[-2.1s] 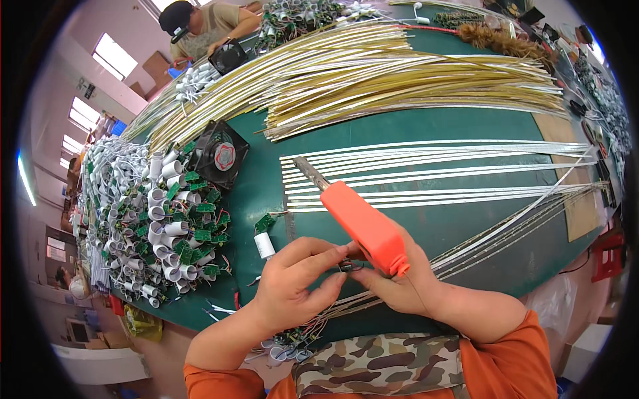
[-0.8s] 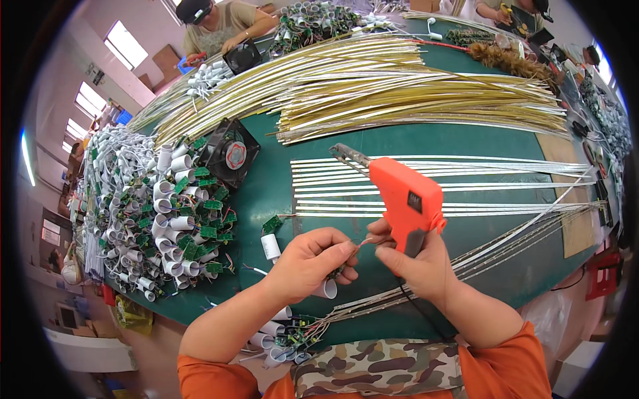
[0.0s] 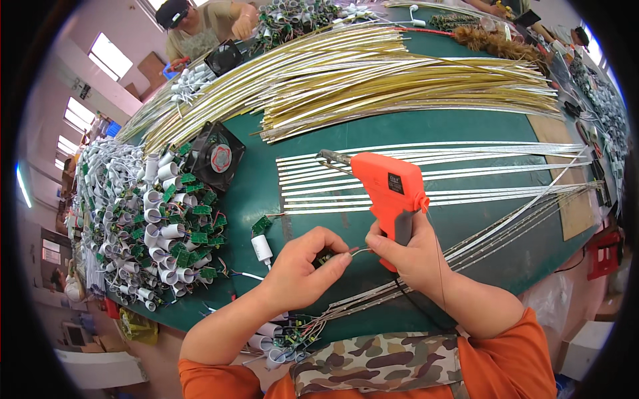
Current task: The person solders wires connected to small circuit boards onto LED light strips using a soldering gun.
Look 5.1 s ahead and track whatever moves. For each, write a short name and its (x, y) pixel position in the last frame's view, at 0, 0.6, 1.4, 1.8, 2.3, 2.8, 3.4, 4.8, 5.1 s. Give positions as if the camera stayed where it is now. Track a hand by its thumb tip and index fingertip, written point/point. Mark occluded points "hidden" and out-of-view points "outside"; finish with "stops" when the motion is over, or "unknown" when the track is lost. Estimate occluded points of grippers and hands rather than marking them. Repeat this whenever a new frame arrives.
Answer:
orange soldering gun: (387, 190) (411, 187) (370, 207) (348, 215) (350, 219) (355, 215) (363, 215) stops
circuit board with white end cap and cable: (321, 262) (173, 206) (249, 240) stops
left hand: (345, 262)/(340, 252) (204, 203)/(204, 197) (284, 210)/(279, 213) stops
right hand: (369, 240)/(379, 216) (384, 240)/(386, 227) (368, 246)/(361, 213) (349, 249)/(341, 222) (350, 256)/(347, 226) (355, 252)/(349, 221) (361, 254)/(357, 218) stops

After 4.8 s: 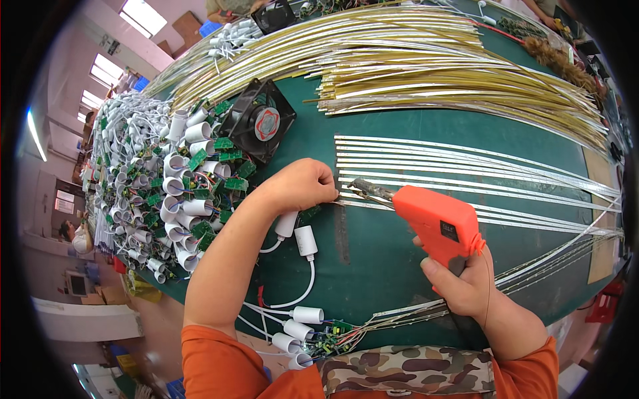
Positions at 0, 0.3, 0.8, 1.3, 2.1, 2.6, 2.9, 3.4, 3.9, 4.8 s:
orange soldering gun: (436, 221) (439, 223) (441, 223) (441, 220) (432, 218) (443, 213) (444, 214) (441, 217) (437, 216) (416, 216)
circuit board with white end cap and cable: (287, 223) (286, 223) (286, 224) (285, 226) (286, 226) (286, 228) (287, 229) (286, 233) (285, 237) (285, 238)
right hand: (427, 264)/(427, 228) (428, 266)/(429, 227) (430, 267)/(432, 229) (431, 264)/(432, 228) (423, 262)/(425, 225) (434, 259)/(431, 223) (433, 258)/(434, 225) (430, 262)/(435, 225) (427, 261)/(430, 224) (412, 259)/(413, 231)

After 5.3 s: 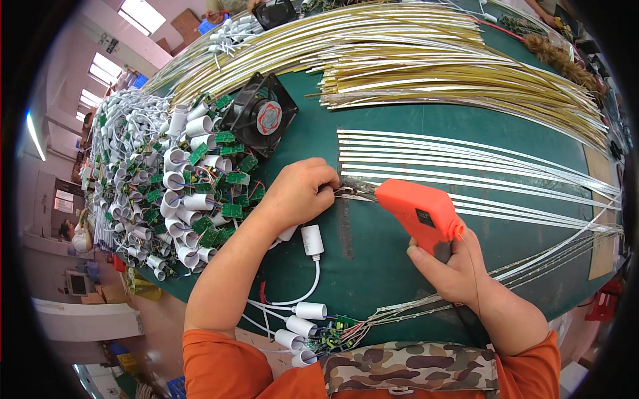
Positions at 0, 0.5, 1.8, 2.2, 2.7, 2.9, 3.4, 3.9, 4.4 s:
orange soldering gun: (417, 211) (428, 209) (436, 210) (435, 210) (436, 210) (437, 209) (431, 211) (423, 212) (419, 213)
right hand: (413, 253)/(415, 222) (420, 254)/(422, 219) (428, 255)/(431, 215) (428, 254)/(431, 215) (429, 253)/(432, 214) (429, 254)/(432, 215) (423, 254)/(427, 217) (419, 254)/(420, 223) (416, 256)/(418, 216)

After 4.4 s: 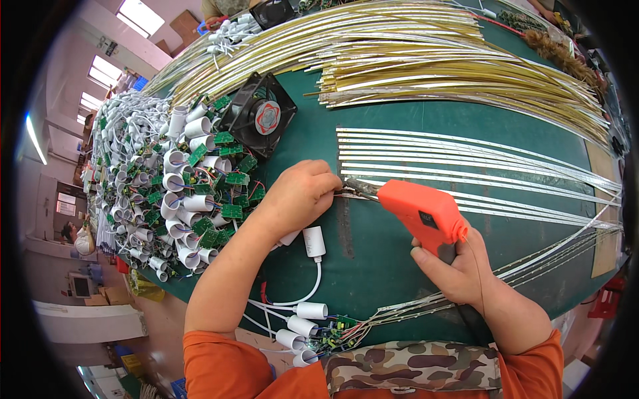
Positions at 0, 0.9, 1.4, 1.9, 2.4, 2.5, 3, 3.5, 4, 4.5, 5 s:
orange soldering gun: (419, 211) (448, 207) (459, 202) (448, 206) (433, 207) (428, 208) (420, 210) (436, 206) (445, 206) (471, 202) (467, 200)
left hand: (328, 193)/(335, 187) (329, 192)/(335, 188) (329, 192)/(338, 178) (334, 188)/(330, 184) (327, 191)/(333, 186) (327, 192)/(333, 188) (329, 193)/(334, 188) (329, 192)/(334, 188) (328, 191)/(334, 188) (297, 197)/(305, 186) (202, 281)/(191, 272)
right hand: (417, 256)/(418, 215) (437, 252)/(437, 218) (443, 251)/(443, 214) (436, 253)/(438, 218) (425, 252)/(426, 218) (422, 253)/(424, 218) (416, 254)/(418, 220) (426, 253)/(428, 218) (437, 251)/(433, 216) (455, 245)/(462, 200) (454, 244)/(457, 203)

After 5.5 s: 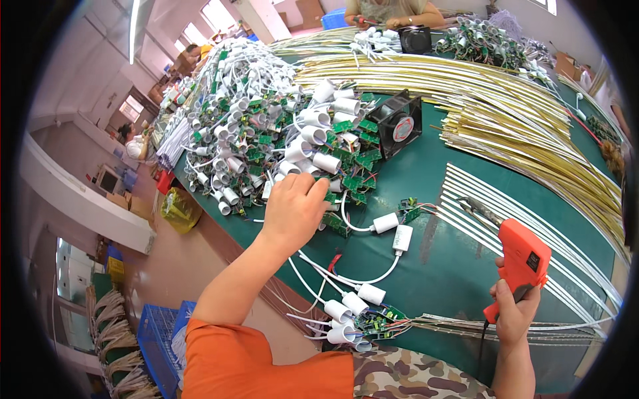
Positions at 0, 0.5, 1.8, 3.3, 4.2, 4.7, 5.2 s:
orange soldering gun: (522, 254) (530, 252) (507, 246) (508, 245) (491, 246) (498, 248) (501, 248)
circuit board with white end cap and cable: (290, 171) (405, 252) (456, 277) (383, 205) stops
left hand: (325, 209)/(326, 186) (397, 230)/(411, 208) (468, 288)/(467, 281) (434, 201)/(424, 203) stops
right hand: (501, 285)/(513, 255) (511, 282)/(508, 258) (488, 285)/(514, 237) (490, 273)/(498, 245) (477, 274)/(485, 250) (479, 276)/(490, 248) (483, 276)/(493, 248)

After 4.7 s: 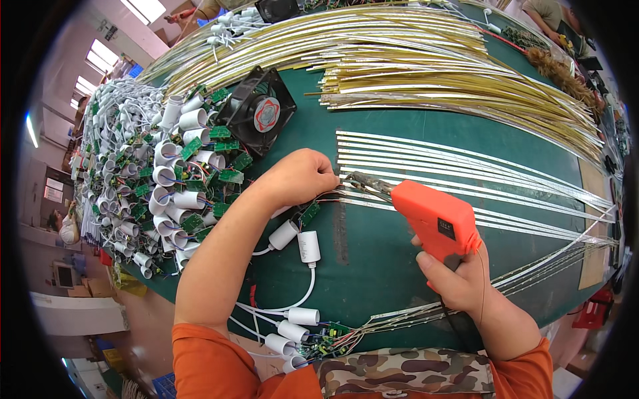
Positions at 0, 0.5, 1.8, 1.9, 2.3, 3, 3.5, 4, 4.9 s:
circuit board with white end cap and cable: (280, 211) (280, 210) (278, 209) hidden hidden hidden hidden (319, 173) hidden
left hand: (335, 183)/(323, 188) (335, 183)/(322, 189) (334, 185)/(328, 183) (334, 186)/(327, 185) (332, 186)/(325, 184) (330, 185)/(324, 183) (331, 185)/(326, 183) (322, 185)/(325, 178) (337, 186)/(329, 185)
right hand: (421, 260)/(423, 221) (425, 260)/(428, 221) (428, 259)/(432, 216) (426, 257)/(429, 216) (417, 254)/(418, 220) (416, 257)/(419, 219) (430, 257)/(427, 216) (432, 259)/(436, 217) (424, 256)/(427, 218)

